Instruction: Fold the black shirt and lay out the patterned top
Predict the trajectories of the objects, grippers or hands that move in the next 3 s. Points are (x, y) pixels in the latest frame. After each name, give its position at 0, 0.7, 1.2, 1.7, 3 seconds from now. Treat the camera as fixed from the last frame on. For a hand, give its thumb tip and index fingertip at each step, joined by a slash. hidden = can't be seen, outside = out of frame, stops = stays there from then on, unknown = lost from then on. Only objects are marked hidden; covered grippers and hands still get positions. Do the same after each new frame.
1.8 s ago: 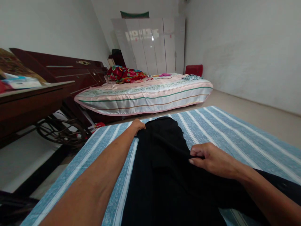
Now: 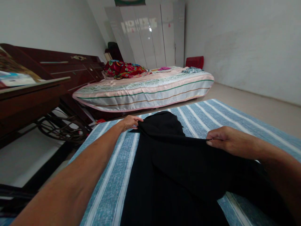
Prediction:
black long-sleeved shirt: (169, 165) (169, 164) (169, 164) (168, 164) (172, 183)
left hand: (141, 125)/(143, 122) (146, 120)/(144, 120) (143, 121)/(142, 118) (143, 119)/(142, 123) (145, 145)/(141, 149)
right hand: (208, 144)/(214, 151) (209, 146)/(217, 151) (206, 146)/(211, 150) (202, 147)/(207, 150) (217, 147)/(216, 142)

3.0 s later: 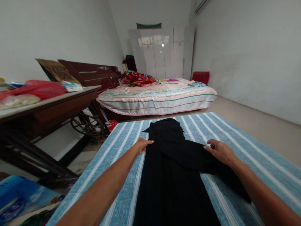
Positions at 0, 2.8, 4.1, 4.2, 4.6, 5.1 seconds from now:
black long-sleeved shirt: (172, 168) (174, 186) (172, 160) stops
right hand: (205, 146)/(207, 144) (253, 174)/(257, 166) unknown

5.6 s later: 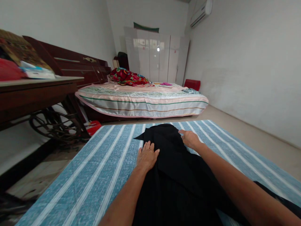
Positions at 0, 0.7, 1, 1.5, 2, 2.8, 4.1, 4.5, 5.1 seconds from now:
black long-sleeved shirt: (172, 175) (171, 175) (171, 175) (172, 174) (172, 176) (172, 180) (173, 186) (173, 188) (178, 209)

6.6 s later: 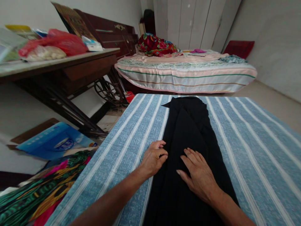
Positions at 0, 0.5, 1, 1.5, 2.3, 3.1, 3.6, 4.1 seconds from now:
black long-sleeved shirt: (187, 151) (187, 151) (187, 154) (190, 169) (188, 157) (186, 138) (187, 133) (187, 132)
left hand: (165, 156)/(168, 158) (160, 146)/(161, 150) (96, 136)/(96, 136) (101, 152)/(101, 157) (183, 223)/(189, 192) (199, 111)/(199, 110) (203, 102)/(200, 100) (205, 99)/(202, 99)
right hand: (181, 169)/(181, 158) (181, 169)/(181, 158) (180, 169)/(180, 157) (181, 168)/(182, 157) (206, 156)/(202, 146) (210, 143)/(213, 142) (212, 143)/(213, 144) (210, 142)/(215, 144)

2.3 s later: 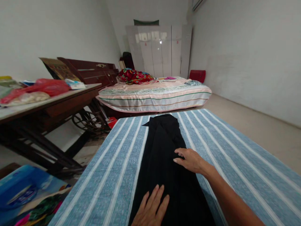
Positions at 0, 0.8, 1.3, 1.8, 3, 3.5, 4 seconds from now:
black long-sleeved shirt: (166, 166) (165, 151) (167, 146) stops
left hand: outside/(170, 197) (171, 126)/(171, 125) (176, 119)/(174, 117) (177, 116)/(175, 116) (151, 126)/(150, 127) (149, 134)/(148, 135) (153, 133)/(155, 130)
right hand: (176, 160)/(174, 153) (183, 149)/(186, 149) (185, 149)/(185, 150) (184, 149)/(186, 150) (187, 151)/(187, 152) stops

